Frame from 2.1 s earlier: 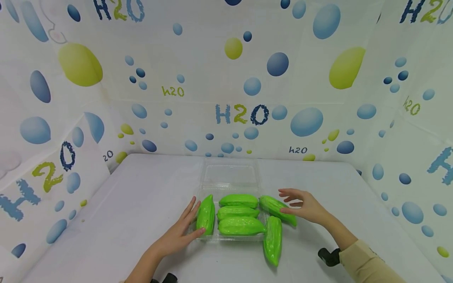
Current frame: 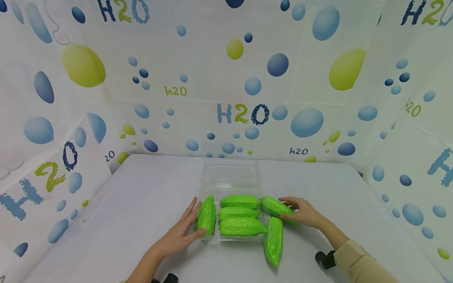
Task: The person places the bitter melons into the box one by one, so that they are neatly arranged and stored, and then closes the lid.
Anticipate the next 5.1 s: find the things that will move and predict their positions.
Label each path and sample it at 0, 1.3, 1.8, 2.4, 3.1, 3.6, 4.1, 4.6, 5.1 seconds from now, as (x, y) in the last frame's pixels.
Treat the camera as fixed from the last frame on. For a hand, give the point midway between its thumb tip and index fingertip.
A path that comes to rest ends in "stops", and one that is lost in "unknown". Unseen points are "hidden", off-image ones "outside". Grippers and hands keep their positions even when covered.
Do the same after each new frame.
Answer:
green bitter melon: (279, 210) (287, 200) (284, 194) (280, 189) (270, 187) (258, 188) (252, 186) (240, 189) (237, 193)
right hand: (274, 208) (283, 199) (281, 193) (276, 188) (266, 187) (255, 187) (249, 185) (237, 188) (234, 192)

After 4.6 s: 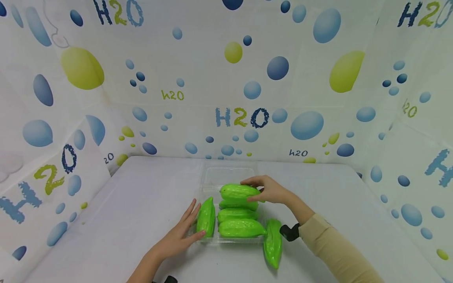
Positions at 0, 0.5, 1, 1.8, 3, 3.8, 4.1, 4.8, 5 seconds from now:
green bitter melon: (241, 193) (237, 197) (237, 200) stops
right hand: (238, 191) (235, 195) (233, 199) (234, 200) (241, 195) (255, 197) (260, 197) (266, 201) (267, 203)

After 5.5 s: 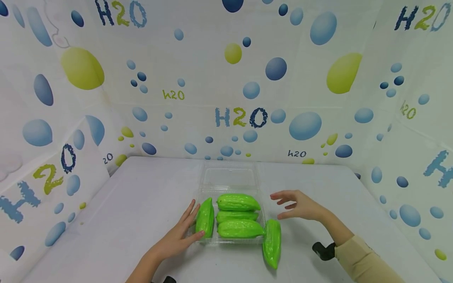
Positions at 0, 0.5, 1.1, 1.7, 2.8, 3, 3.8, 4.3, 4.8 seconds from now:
green bitter melon: (272, 242) (272, 242) (272, 242) (272, 242) (270, 246) (269, 247) (272, 251) (276, 252) (278, 253)
right hand: (268, 206) (268, 212) (267, 219) (267, 225) (269, 232) (269, 234) (273, 238) (277, 238) (279, 238)

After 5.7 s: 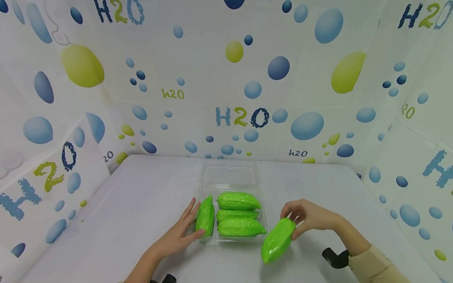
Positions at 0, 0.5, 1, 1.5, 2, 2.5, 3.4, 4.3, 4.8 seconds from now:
green bitter melon: (278, 240) (273, 227) (263, 217) (255, 210) (249, 208) (241, 207) stops
right hand: (281, 228) (277, 217) (269, 210) (263, 206) (257, 207) (250, 207) (244, 208) (246, 202) (255, 189)

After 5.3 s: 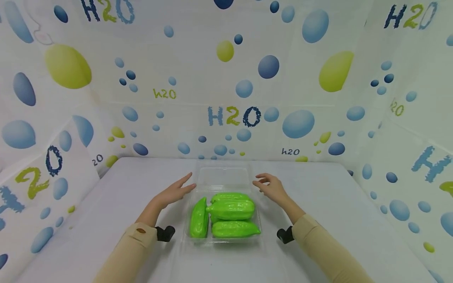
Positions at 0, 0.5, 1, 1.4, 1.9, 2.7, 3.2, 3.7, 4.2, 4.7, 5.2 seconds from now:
clear plastic box lid: (223, 176) (223, 176) (225, 169) (227, 160) (228, 159) (227, 188) (227, 200) (227, 206) (228, 208) (227, 212) hidden
left hand: (188, 179) (189, 178) (191, 177) (192, 174) (189, 171) (183, 185) (182, 197) (179, 214) (181, 227) (183, 234) unknown
right hand: (249, 180) (247, 181) (246, 179) (248, 176) (252, 178) (257, 187) (258, 196) (263, 208) (260, 225) (260, 231) unknown

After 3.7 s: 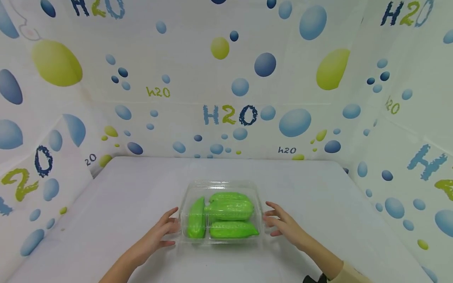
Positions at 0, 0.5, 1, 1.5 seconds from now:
left hand: (174, 215) (176, 228) (178, 235) unknown
right hand: (259, 208) (256, 225) (256, 231) unknown

